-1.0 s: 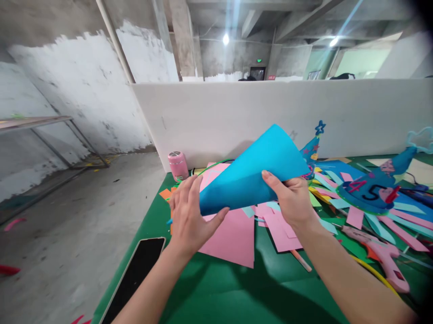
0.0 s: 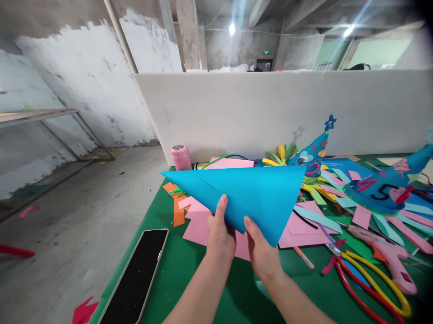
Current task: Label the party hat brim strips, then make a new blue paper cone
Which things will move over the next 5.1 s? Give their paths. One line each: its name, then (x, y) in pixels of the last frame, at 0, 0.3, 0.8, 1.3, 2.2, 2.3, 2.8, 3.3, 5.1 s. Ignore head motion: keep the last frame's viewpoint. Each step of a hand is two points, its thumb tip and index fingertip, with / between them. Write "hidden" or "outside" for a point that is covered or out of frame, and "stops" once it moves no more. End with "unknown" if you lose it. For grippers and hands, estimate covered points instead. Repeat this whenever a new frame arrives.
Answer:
blue paper cone: (247, 196) (247, 204) (243, 208) (254, 202) (274, 149) (270, 184) (234, 210) (221, 221) (197, 181)
left hand: (224, 196)/(222, 189) (221, 197)/(217, 194) (222, 201)/(218, 197) (223, 213)/(232, 215) (223, 200)/(225, 199) (227, 207)/(224, 216) (235, 227)/(226, 225) (231, 215)/(220, 211) (183, 188)/(174, 185)
right hand: (245, 220)/(252, 202) (263, 236)/(248, 222) (248, 231)/(245, 220) (239, 238)/(239, 218) (273, 270)/(265, 251) (290, 247)/(286, 231) (241, 237)/(248, 195) (236, 219)/(241, 184) (384, 261)/(391, 257)

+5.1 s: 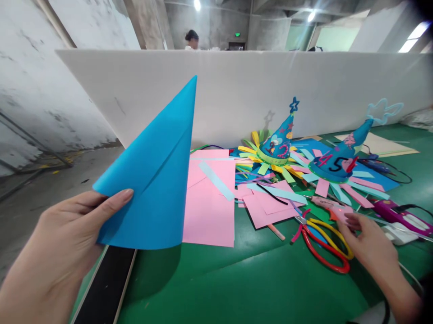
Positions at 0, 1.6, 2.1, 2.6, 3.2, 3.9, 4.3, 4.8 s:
blue paper cone: (156, 180) (180, 184) (157, 177) (193, 221) (202, 234) stops
pink hot glue gun: (340, 214) hidden hidden hidden (201, 198) (201, 204) (191, 199) (183, 191)
left hand: (135, 192)/(125, 189) (169, 198)/(167, 192) (148, 180)/(142, 179) (160, 214)/(163, 210) (174, 239)/(178, 236) (172, 243)/(176, 243) (173, 243)/(176, 243) (175, 242)/(176, 243)

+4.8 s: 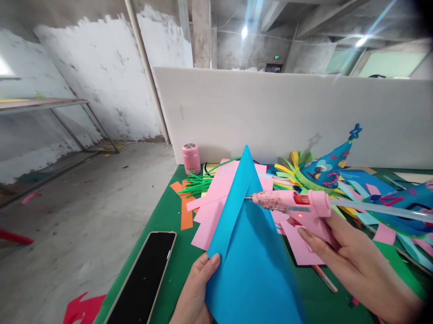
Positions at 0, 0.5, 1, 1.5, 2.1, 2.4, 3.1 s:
pink hot glue gun: (302, 210) (299, 207) (298, 209) (295, 223) (297, 227) (302, 222) (301, 225)
right hand: (304, 235)/(296, 210) (300, 230)/(293, 209) (300, 236)/(296, 216) (300, 248)/(291, 223) (305, 255)/(295, 236) (307, 253)/(296, 225) (306, 253)/(296, 226)

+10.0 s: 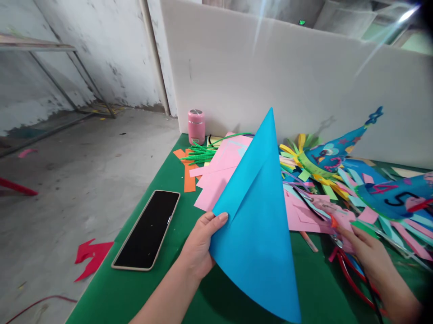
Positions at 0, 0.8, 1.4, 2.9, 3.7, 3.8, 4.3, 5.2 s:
blue paper cone: (257, 223) (256, 219) (245, 236) (262, 213) (256, 215) (256, 215) (253, 215) (256, 219)
left hand: (229, 213)/(231, 210) (251, 197)/(244, 199) (253, 206)/(249, 207) (263, 207)/(253, 191) (261, 215)/(244, 193) (260, 216)/(241, 190) (259, 216)/(242, 193) (253, 216)/(238, 195)
right hand: (341, 229)/(336, 227) (295, 212)/(288, 191) (266, 221)/(255, 207) (286, 182)/(286, 164) (282, 190)/(282, 168) (282, 190)/(282, 168) (282, 186)/(278, 171) (293, 179)/(280, 176)

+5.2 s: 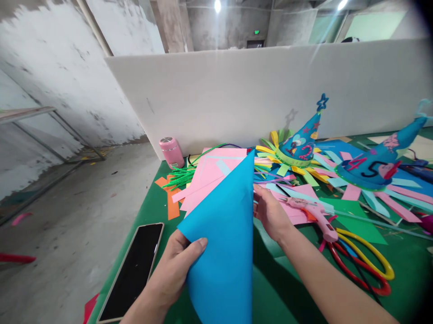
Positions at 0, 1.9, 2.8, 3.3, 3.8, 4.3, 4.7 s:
blue paper cone: (222, 236) (220, 243) (221, 242) (223, 240) (224, 240) (213, 228) (210, 232)
left hand: (211, 237)/(207, 214) (205, 239)/(204, 250) (208, 236)/(209, 249) unknown
right hand: (253, 185)/(244, 185) (243, 189)/(243, 184) (245, 188)/(245, 185) (245, 185)/(243, 181) (246, 185)/(243, 180) (250, 169)/(241, 167) (221, 211)/(238, 179)

